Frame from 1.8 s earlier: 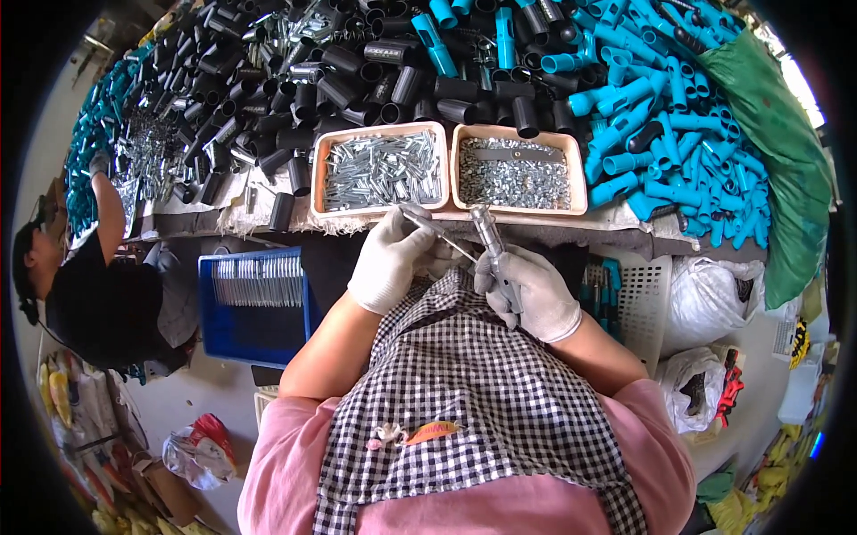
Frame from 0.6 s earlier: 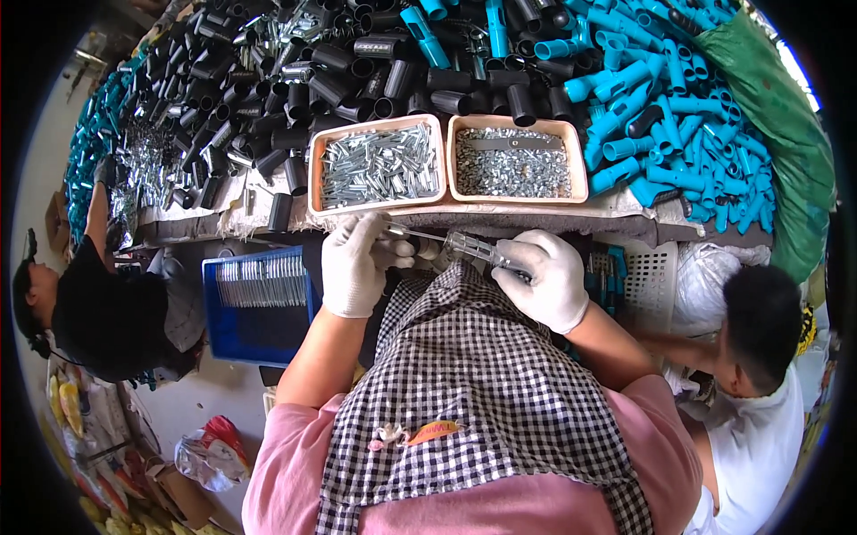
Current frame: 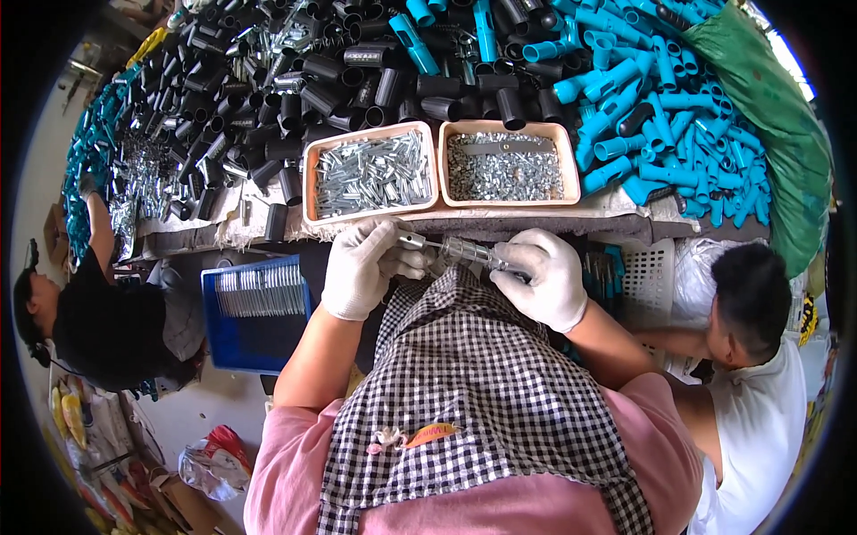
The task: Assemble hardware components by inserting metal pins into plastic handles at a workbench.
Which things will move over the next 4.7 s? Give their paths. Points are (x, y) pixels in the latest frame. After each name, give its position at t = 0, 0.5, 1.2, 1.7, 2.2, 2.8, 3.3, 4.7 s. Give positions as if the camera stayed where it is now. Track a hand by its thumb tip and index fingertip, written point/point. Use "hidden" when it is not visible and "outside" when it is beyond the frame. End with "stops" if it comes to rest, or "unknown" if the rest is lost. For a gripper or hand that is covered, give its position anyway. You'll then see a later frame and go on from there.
metal tube mechanism: (482, 255) (480, 261) (493, 255) (562, 223) (574, 225) (520, 260) hidden hidden
thin metal rod with end piece: (415, 241) (432, 252) (458, 241) hidden hidden hidden hidden hidden
teal slotted plastic tube: (577, 84) (577, 84) (577, 84) (577, 84) (531, 16) (448, 236) (439, 291) (472, 266)
left hand: (383, 222)/(406, 227) (406, 229)/(425, 238) (438, 226)/(460, 234) (583, 123)/(567, 89) (533, 40)/(525, 33) (452, 252)/(451, 210) (413, 303)/(417, 271) (456, 266)/(453, 256)
right hand: (500, 272)/(504, 252) (498, 277)/(501, 258) (498, 273)/(506, 244) (558, 244)/(571, 226) (571, 247)/(583, 227) (507, 271)/(514, 243) (455, 315)/(461, 277) (468, 284)/(482, 257)

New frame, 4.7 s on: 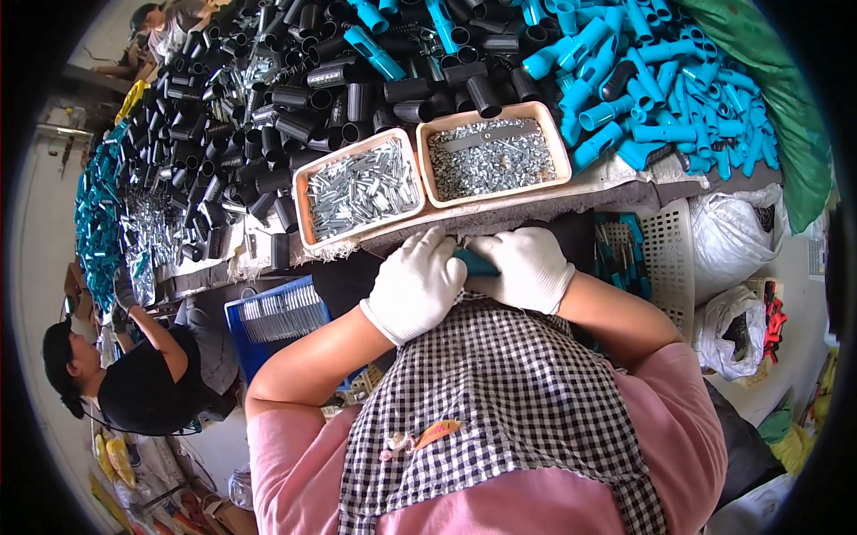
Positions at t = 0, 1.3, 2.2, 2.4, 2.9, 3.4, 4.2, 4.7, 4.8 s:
metal tube mechanism: hidden hidden hidden hidden (555, 269) (541, 280) (497, 289) (469, 294) (464, 295)
teal slotted plastic tube: (473, 263) (488, 222) (498, 257) (507, 258) (516, 198) (503, 233) (469, 282) (398, 265) (403, 248)
left hand: (454, 267)/(448, 259) (448, 176)/(449, 169) (472, 270)/(481, 239) (480, 267)/(488, 237) (443, 178)/(436, 174) (485, 219)/(496, 206) (446, 301)/(443, 267) (355, 264)/(331, 238) (315, 243)/(278, 224)
right hand: (470, 283)/(481, 253) (523, 251)/(521, 217) (514, 282)/(494, 209) (517, 279)/(500, 210) (538, 230)/(515, 198) (526, 234)/(487, 219) (489, 298)/(464, 265) (429, 292)/(401, 252) (427, 270)/(406, 249)

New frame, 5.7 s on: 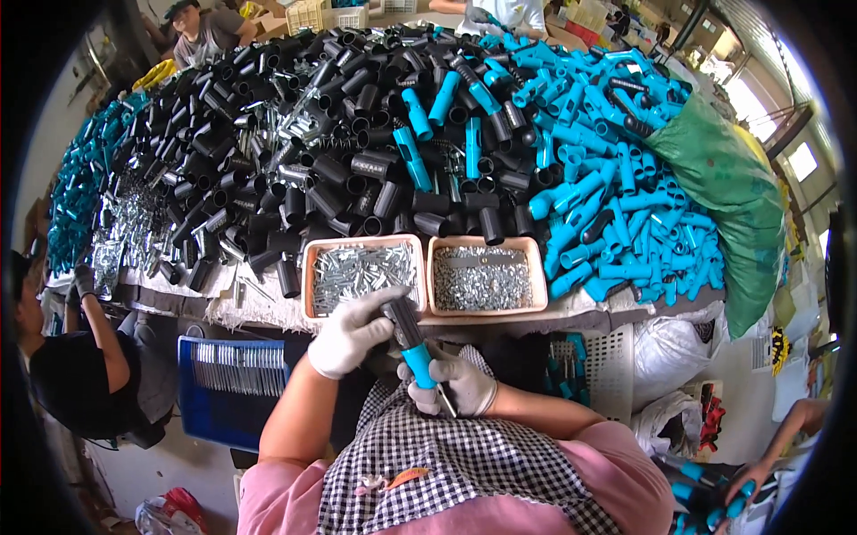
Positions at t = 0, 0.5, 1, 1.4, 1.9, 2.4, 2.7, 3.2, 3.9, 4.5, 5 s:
metal tube mechanism: (446, 400) (409, 398) (409, 401) hidden hidden hidden hidden hidden (339, 361) hidden hidden
teal slotted plastic tube: (418, 364) (401, 368) (411, 381) (414, 310) (446, 302) (467, 306) (448, 291) (447, 296) hidden hidden (440, 341)
black plastic grip sleeve: (402, 322) (393, 329) (412, 329) (412, 330) (435, 319) (456, 324) (437, 305) (436, 311) (437, 359) (415, 349) (424, 350)
teal angled plastic handle: hidden hidden hidden hidden hidden hidden hidden hidden (500, 337) (628, 304) (611, 286)
teal handle with black grip: hidden hidden hidden (636, 125) (636, 125) (636, 125) (636, 125) (593, 138) (616, 194) (629, 240) (618, 225)
black coil spring: hidden hidden hidden (468, 185) (487, 234) (486, 278) hidden hidden hidden hidden hidden
left hand: (390, 318)/(403, 289) (386, 310)/(409, 325) (433, 352)/(432, 352) (429, 356)/(425, 349) (445, 335)/(429, 324) (465, 344)/(455, 328) (449, 325)/(438, 310) (452, 335)/(435, 319) (413, 369)/(412, 347) (408, 361)/(406, 333) (421, 363)/(414, 337)
right hand: (438, 363)/(401, 350) (441, 179)/(437, 163) (448, 150)/(442, 139) (469, 186)/(467, 182) (498, 236)/(493, 228) (495, 316)/(484, 252) (642, 133)/(618, 148) (585, 131)/(577, 132) (512, 362)/(491, 333) (644, 290)/(616, 266) (641, 269)/(612, 248)

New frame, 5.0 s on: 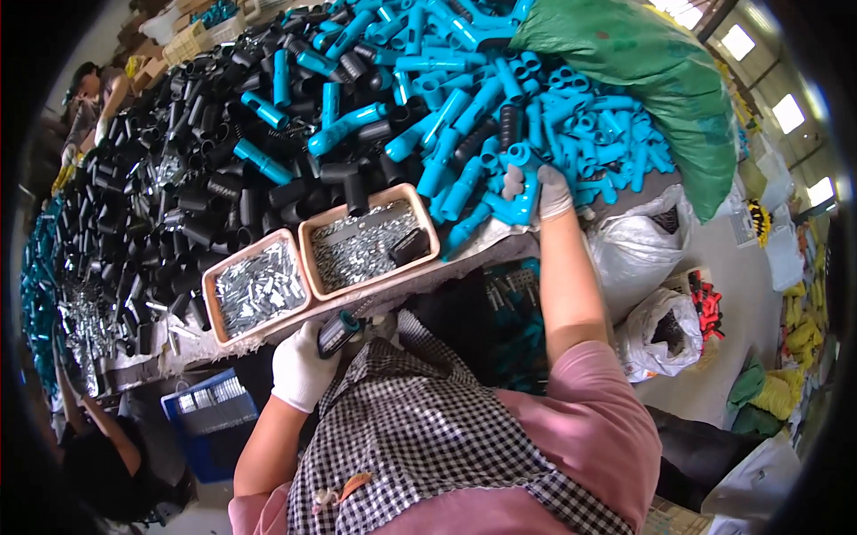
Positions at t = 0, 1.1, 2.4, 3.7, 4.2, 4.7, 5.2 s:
metal tube mechanism: hidden (293, 428) hidden (178, 302) (271, 326) (323, 324) (328, 325)
teal slotted plastic tube: (347, 321) hidden hidden (218, 323) (262, 350) (306, 343) (312, 344)
black plastic grip sleeve: (333, 336) (353, 400) (334, 380) (256, 346) hidden hidden hidden
teal angled plastic handle: (516, 203) (396, 358) (349, 371) (305, 373) (255, 400) hidden hidden
teal angled plastic handle: (341, 128) (341, 128) (341, 128) (341, 128) (324, 137) (326, 120) (326, 120)
left hand: (335, 349)/(320, 326) (342, 439)/(336, 431) (330, 385)/(321, 375) (188, 321)/(193, 298) (270, 347)/(282, 341) (317, 351)/(325, 338) (329, 349)/(332, 344)
right hand: (544, 173)/(505, 160) (401, 383)/(383, 384) (334, 337)/(298, 338) (315, 396)/(272, 330) (316, 126)/(324, 125) (370, 133)/(353, 135) (370, 131)/(373, 134)

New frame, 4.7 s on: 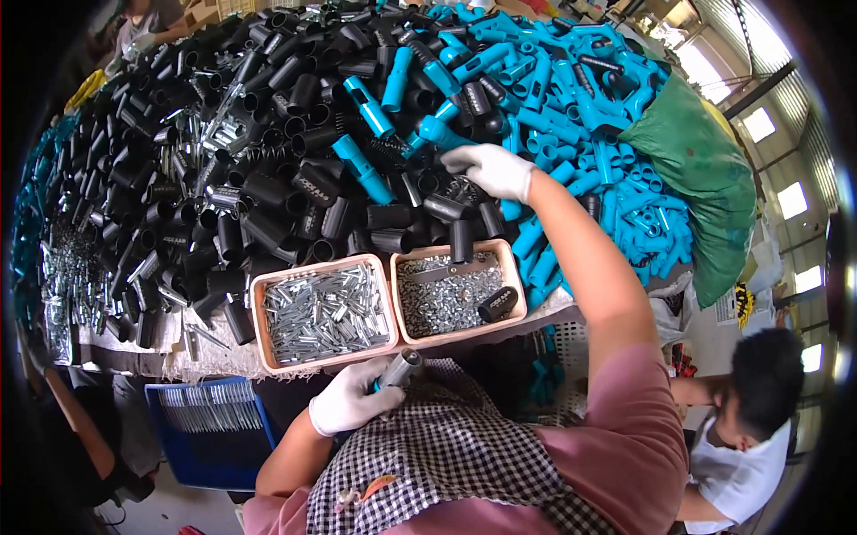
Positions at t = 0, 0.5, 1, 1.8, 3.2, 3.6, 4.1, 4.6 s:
metal tube mechanism: (402, 368) (406, 370) (424, 379) (412, 371) (393, 394) (386, 398) (390, 402) (397, 408)
teal slotted plastic tube: (379, 385) (386, 387) (401, 393) (392, 387) hidden hidden hidden hidden
teal angled plastic handle: hidden hidden hidden hidden (254, 442) (274, 457) (269, 450) (281, 455)
left hand: (393, 396)/(401, 382) (407, 396)/(406, 389) (427, 405)/(416, 390) (417, 396)/(412, 384) (387, 411)/(362, 401) (382, 418)/(360, 410) (380, 421)/(359, 408) (395, 423)/(371, 415)
right hand: (467, 172)/(446, 167) (465, 169)/(464, 171) (450, 189)/(446, 186) (443, 175)/(438, 171) (399, 383)/(395, 383) (409, 401)/(408, 382) (402, 397)/(422, 394) (425, 411)/(419, 384)

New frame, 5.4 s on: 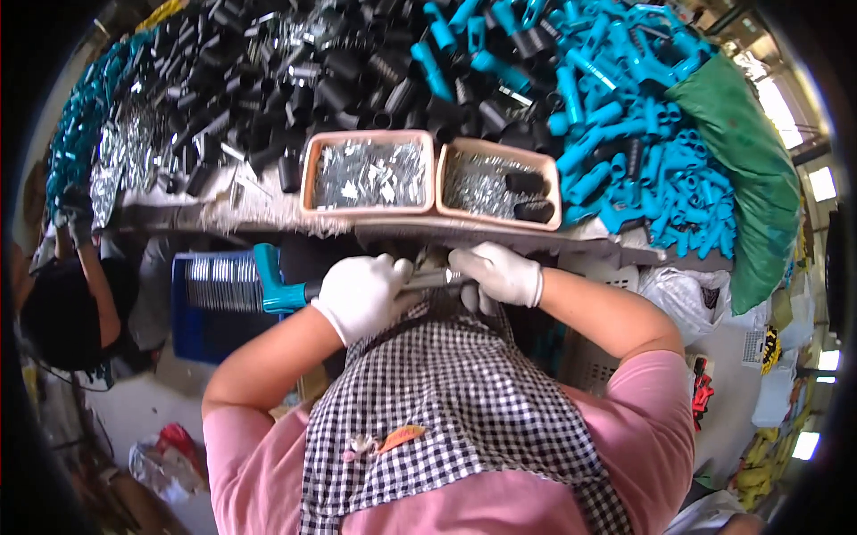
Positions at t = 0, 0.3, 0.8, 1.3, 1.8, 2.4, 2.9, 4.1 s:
metal tube mechanism: (428, 280) (431, 296) (296, 189) hidden hidden hidden hidden hidden
black plastic grip sleeve: (312, 290) (329, 285) (366, 275) hidden hidden hidden (404, 292) hidden
teal angled plastic handle: (274, 285) (307, 283) (379, 278) (469, 287) hidden hidden (421, 317) hidden
left hand: (416, 302)/(397, 281) (426, 316)/(409, 307) (344, 223)/(350, 227) (459, 272)/(471, 276) (425, 260)/(443, 263) (429, 289)/(423, 291) (373, 251)/(394, 249) (438, 221)/(435, 219)
right hand: (451, 266)/(456, 285) (460, 302)/(463, 281) (452, 304)/(438, 246) (462, 285)/(460, 289) (407, 271)/(405, 275) (387, 263)/(386, 271) (435, 310)/(419, 292) (545, 325)/(549, 325)

